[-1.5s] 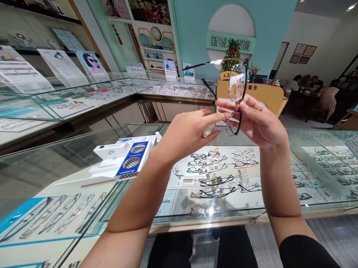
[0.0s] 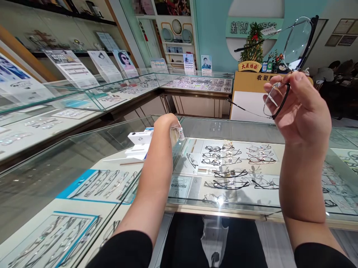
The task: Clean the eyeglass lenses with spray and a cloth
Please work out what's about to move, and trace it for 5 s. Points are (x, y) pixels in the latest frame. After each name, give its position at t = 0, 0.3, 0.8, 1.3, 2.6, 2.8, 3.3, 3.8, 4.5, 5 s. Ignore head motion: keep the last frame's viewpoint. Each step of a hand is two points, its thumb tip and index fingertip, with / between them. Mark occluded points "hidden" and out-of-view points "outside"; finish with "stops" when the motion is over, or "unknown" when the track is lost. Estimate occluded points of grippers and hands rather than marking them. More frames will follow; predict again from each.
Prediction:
black half-rim eyeglasses: (288, 73) (288, 72) (287, 75) (274, 82) (233, 107) (242, 99) (246, 97) stops
beige cleaning cloth: (175, 136) (181, 129) (193, 115) (201, 122) (208, 126) (208, 128) (203, 126) (192, 135) (188, 139) hidden
small white spray bottle: (181, 132) (183, 124) (190, 97) (205, 88) hidden hidden (213, 98) (204, 116) (206, 127) (206, 129)
right hand: (291, 70)/(292, 81) (290, 71)/(291, 80) (291, 70)/(290, 83) (279, 74)/(274, 90) (228, 106)/(234, 112) (237, 95)/(242, 103) (242, 90)/(246, 100) stops

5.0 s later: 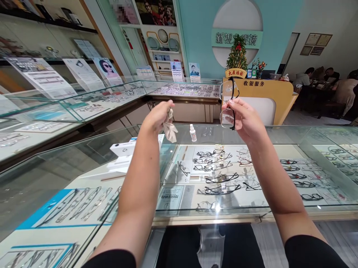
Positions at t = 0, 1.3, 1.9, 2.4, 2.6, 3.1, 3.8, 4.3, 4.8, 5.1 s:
black half-rim eyeglasses: (229, 103) (229, 103) (231, 102) (237, 99) (242, 97) (237, 101) (230, 102) stops
beige cleaning cloth: hidden (207, 123) (213, 126) (222, 125) (222, 125) (211, 122) (221, 130) (217, 133) stops
right hand: (225, 96)/(231, 106) (224, 99)/(230, 106) (228, 99)/(233, 105) (236, 95)/(240, 102) (240, 93)/(244, 100) (233, 95)/(238, 103) (224, 95)/(228, 106) (224, 94)/(229, 104) stops

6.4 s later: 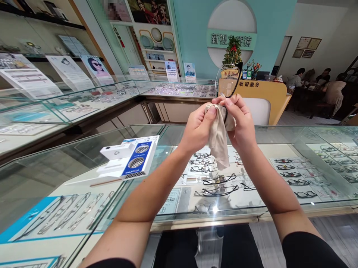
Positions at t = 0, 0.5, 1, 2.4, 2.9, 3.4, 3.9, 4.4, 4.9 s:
black half-rim eyeglasses: (227, 98) (224, 99) (225, 105) (215, 115) (217, 114) (212, 114) (225, 108) (225, 119) (215, 98)
beige cleaning cloth: (218, 136) (214, 129) (206, 124) (205, 125) (205, 125) (200, 125) (178, 113) (191, 120) (182, 113)
left hand: (219, 105)/(221, 113) (216, 104)/(219, 104) (198, 93)/(208, 106) (212, 107)/(206, 101) (206, 99)/(207, 101) (192, 83)/(201, 102) (198, 101)/(188, 104) (221, 128)/(208, 95) (205, 110)/(185, 88)
right hand: (224, 95)/(226, 106) (217, 97)/(221, 108) (221, 104)/(227, 112) (209, 115)/(214, 122) (210, 112)/(216, 119) (207, 115)/(212, 121) (226, 105)/(230, 115) (225, 115)/(232, 124) (240, 98)/(243, 92)

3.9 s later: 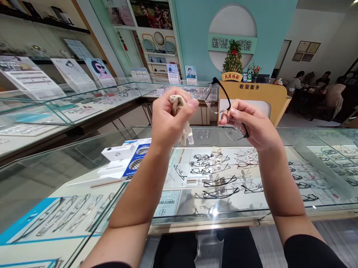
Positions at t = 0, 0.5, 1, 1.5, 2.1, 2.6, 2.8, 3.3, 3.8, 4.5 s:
black half-rim eyeglasses: (226, 110) (226, 121) (216, 101) (209, 93) (214, 93) (213, 95) (210, 95) stops
beige cleaning cloth: (180, 115) (193, 122) (184, 115) (176, 112) (179, 116) (179, 117) (178, 117) (177, 117) (174, 119) (174, 119)
left hand: (200, 103)/(190, 106) (222, 130)/(210, 98) (206, 113)/(188, 91) (200, 106)/(181, 92) (200, 104)/(186, 84) (199, 107)/(186, 91) (198, 108)/(183, 86) (198, 107)/(183, 82) (195, 102)/(180, 81) (196, 104)/(183, 83)
right hand: (227, 107)/(232, 117) (226, 117)/(234, 126) (241, 101)/(244, 95) (228, 108)/(236, 89) (236, 105)/(239, 87) (233, 108)/(234, 94) (230, 108)/(231, 96) (229, 110)/(229, 95) (228, 104)/(233, 85) (226, 105)/(235, 85)

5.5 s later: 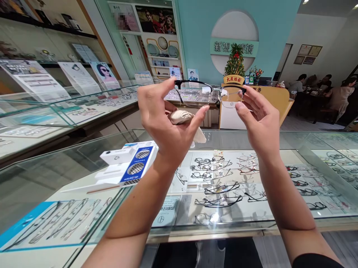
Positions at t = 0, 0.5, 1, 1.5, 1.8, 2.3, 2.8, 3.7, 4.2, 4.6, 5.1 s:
black half-rim eyeglasses: (213, 93) (216, 95) (218, 96) (219, 97) (217, 99) (222, 102) (236, 99) (254, 190) (265, 190) stops
beige cleaning cloth: (186, 121) (187, 123) (192, 125) (196, 128) (195, 129) (193, 149) (195, 154) (170, 154) (174, 153) (178, 153) (181, 157)
reddish round thin-frame eyeglasses: (249, 170) (249, 170) (249, 170) (249, 170) (249, 170) (249, 170) (249, 170) (249, 170) (249, 170) (248, 170) (256, 155)
left hand: (206, 108)/(177, 80) (208, 108)/(180, 77) (210, 109)/(183, 79) (212, 110)/(181, 82) (215, 109)/(178, 82) (206, 100)/(219, 112) (219, 108)/(225, 124) (202, 146)/(193, 136) unknown
right hand: (237, 104)/(237, 84) (257, 94)/(246, 84) (257, 95)/(244, 89) (257, 92)/(245, 93) (253, 93)/(242, 94) (225, 121)/(218, 99) (225, 118)/(222, 107) (261, 182)/(262, 182) (258, 177)/(259, 178) (254, 169)/(253, 170) (259, 158)/(258, 157)

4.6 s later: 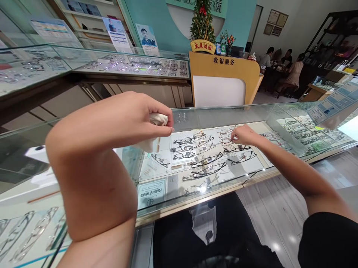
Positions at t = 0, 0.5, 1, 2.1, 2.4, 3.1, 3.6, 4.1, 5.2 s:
beige cleaning cloth: (153, 130) (158, 132) (175, 139) (184, 143) (182, 141) (166, 126) (183, 136) (182, 134) (165, 139)
reddish round thin-frame eyeglasses: (228, 141) (235, 125) (198, 114) (193, 125) (195, 125) (200, 118) (202, 117) (207, 112) (215, 106)
left hand: (170, 131)/(169, 134) (186, 124)/(177, 131) (179, 115)/(173, 124) (195, 127)/(190, 131) (187, 122)/(185, 127) (174, 120)/(174, 116) (196, 130)/(194, 128) (196, 129)/(192, 129) (165, 126)/(160, 117)
right hand: (233, 140)/(232, 141) (237, 128)/(236, 128) (201, 117)/(195, 116) (192, 126)/(193, 126) (195, 124)/(198, 127) (201, 118)/(203, 121) (204, 116)/(204, 121) (208, 112)/(207, 114) (216, 105)/(216, 108)

